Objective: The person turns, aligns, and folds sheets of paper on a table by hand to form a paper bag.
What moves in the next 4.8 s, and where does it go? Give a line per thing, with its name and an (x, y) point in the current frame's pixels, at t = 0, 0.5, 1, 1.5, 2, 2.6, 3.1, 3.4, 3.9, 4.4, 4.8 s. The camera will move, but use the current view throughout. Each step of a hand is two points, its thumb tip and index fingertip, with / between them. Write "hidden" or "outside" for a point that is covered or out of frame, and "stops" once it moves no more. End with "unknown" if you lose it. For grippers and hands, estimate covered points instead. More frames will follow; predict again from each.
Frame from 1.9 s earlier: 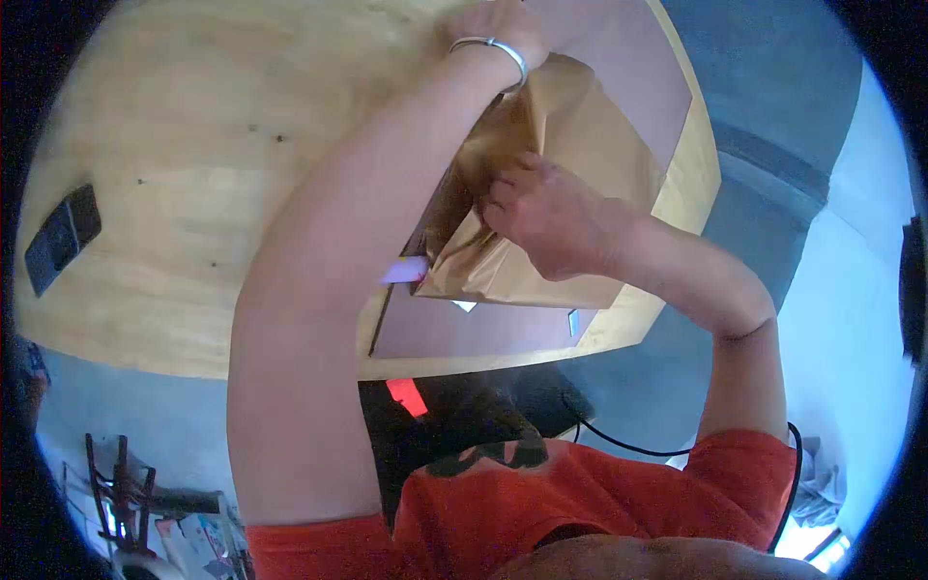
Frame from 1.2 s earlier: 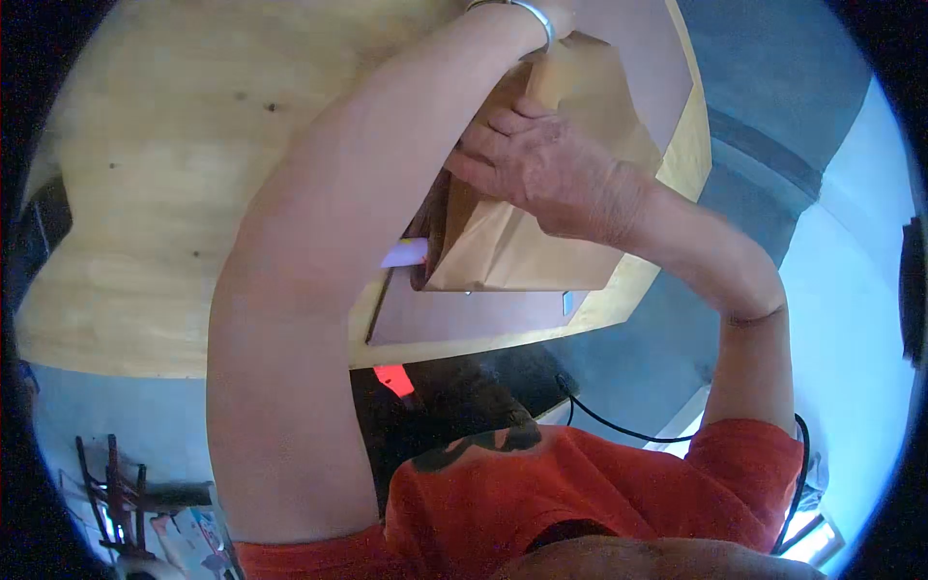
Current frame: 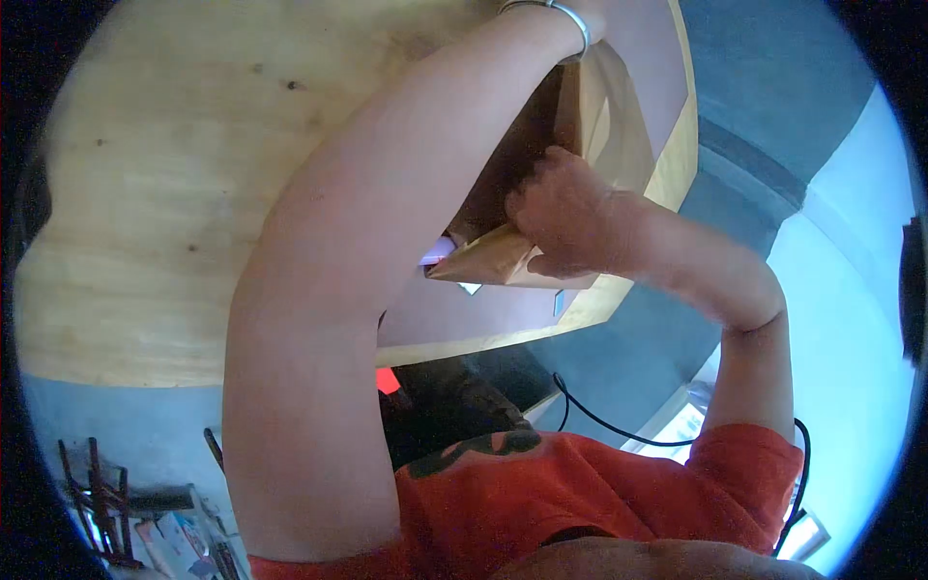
gold and brown paper sheets: (558, 159) (551, 176) (552, 168) (540, 206) (573, 172) (589, 185) (588, 192) (603, 193) (601, 199) (599, 196) (609, 200)
left hand: (592, 11)/(556, 6) (594, 10)/(568, 8) (600, 14)/(565, 13) (603, 15)/(565, 10) (627, 18)/(582, 13) (616, 24)/(578, 10) (586, 12)/(560, 1) (599, 7)/(574, 13) (643, 51)/(566, 32) (638, 103)/(607, 88) (669, 139)/(652, 119)
right hand: (549, 256)/(551, 220) (537, 240)/(557, 187) (538, 256)/(557, 190) (506, 196)/(533, 181) (539, 218)/(523, 180) (656, 199)/(662, 186) (643, 224)/(645, 220) (641, 233)/(638, 227) (632, 220)/(638, 220) stops

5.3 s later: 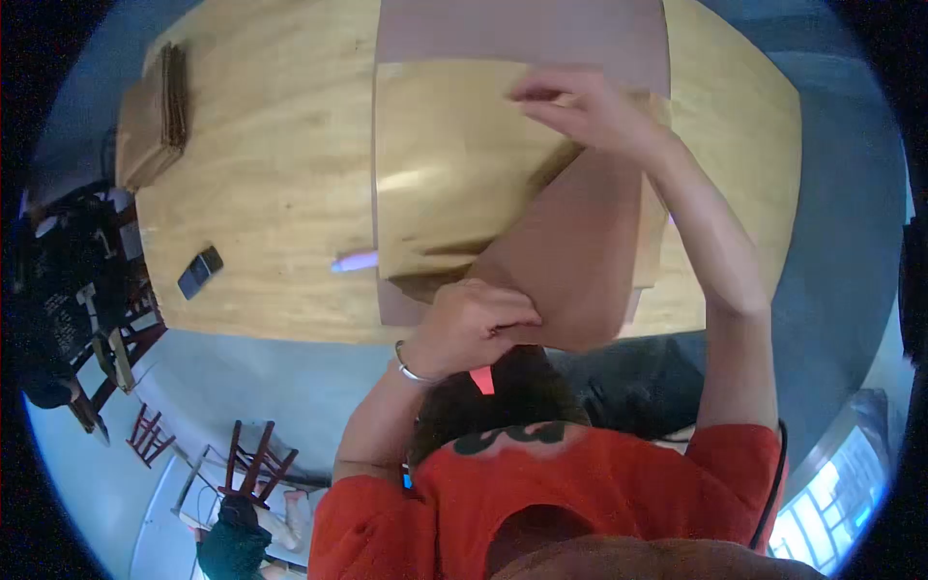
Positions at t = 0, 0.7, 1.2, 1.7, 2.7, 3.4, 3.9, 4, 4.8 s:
gold and brown paper sheets: (522, 203) (486, 201) (478, 174) (472, 176) (513, 266) (516, 316) (522, 284) (516, 277) (569, 242)
small flat metal strip: hidden hidden hidden hidden (421, 151) (425, 160) (425, 29) outside outside
left hand: (520, 331)/(530, 317) (480, 354)/(492, 330) (475, 324)/(481, 304) (471, 292)/(467, 277) (451, 300)/(416, 281) (466, 373)/(467, 357) (477, 362)/(476, 347) (475, 357)/(471, 343) (478, 225)/(471, 205)
right hand: (535, 107)/(523, 93) (454, 84)/(459, 60) (447, 69)/(453, 59) (474, 92)/(476, 76) (541, 316)/(539, 307) (458, 160)/(451, 146) (447, 46)/(456, 35) outside (569, 269)/(513, 155)

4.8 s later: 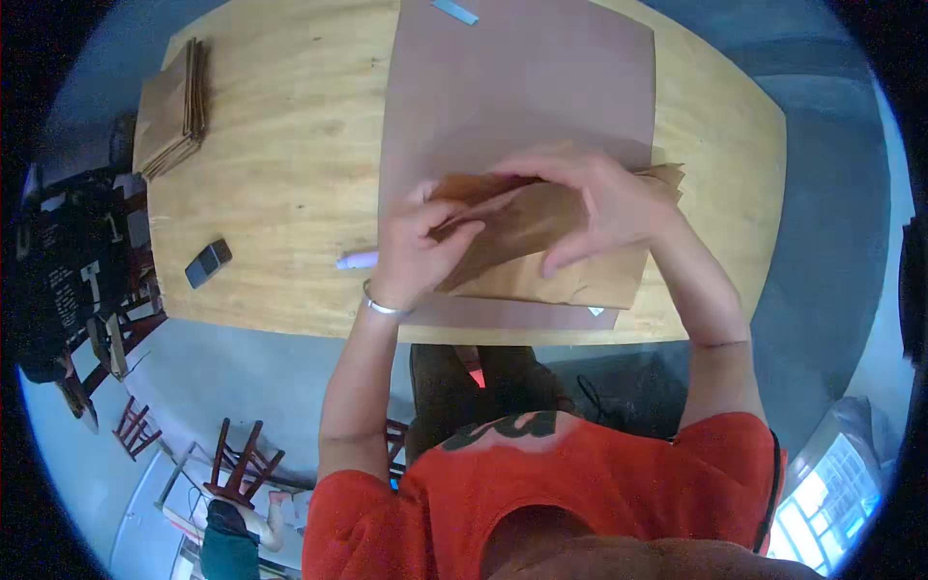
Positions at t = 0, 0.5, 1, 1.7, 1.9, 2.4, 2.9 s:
gold and brown paper sheets: (544, 239) (531, 214) (517, 202) (514, 202) (512, 200) (514, 202) (538, 192)
left hand: (473, 225)/(469, 209) (458, 172)/(452, 163) (432, 137)/(433, 135) (442, 150)/(440, 150) (443, 152)/(440, 148) (428, 121)/(429, 126) (429, 128)/(428, 127)
right hand: (542, 257)/(503, 171) (485, 136)/(477, 119) (474, 113)/(470, 84) (446, 110)/(450, 103) (447, 110)/(452, 103) (451, 110)/(450, 103) (470, 112)/(466, 83)

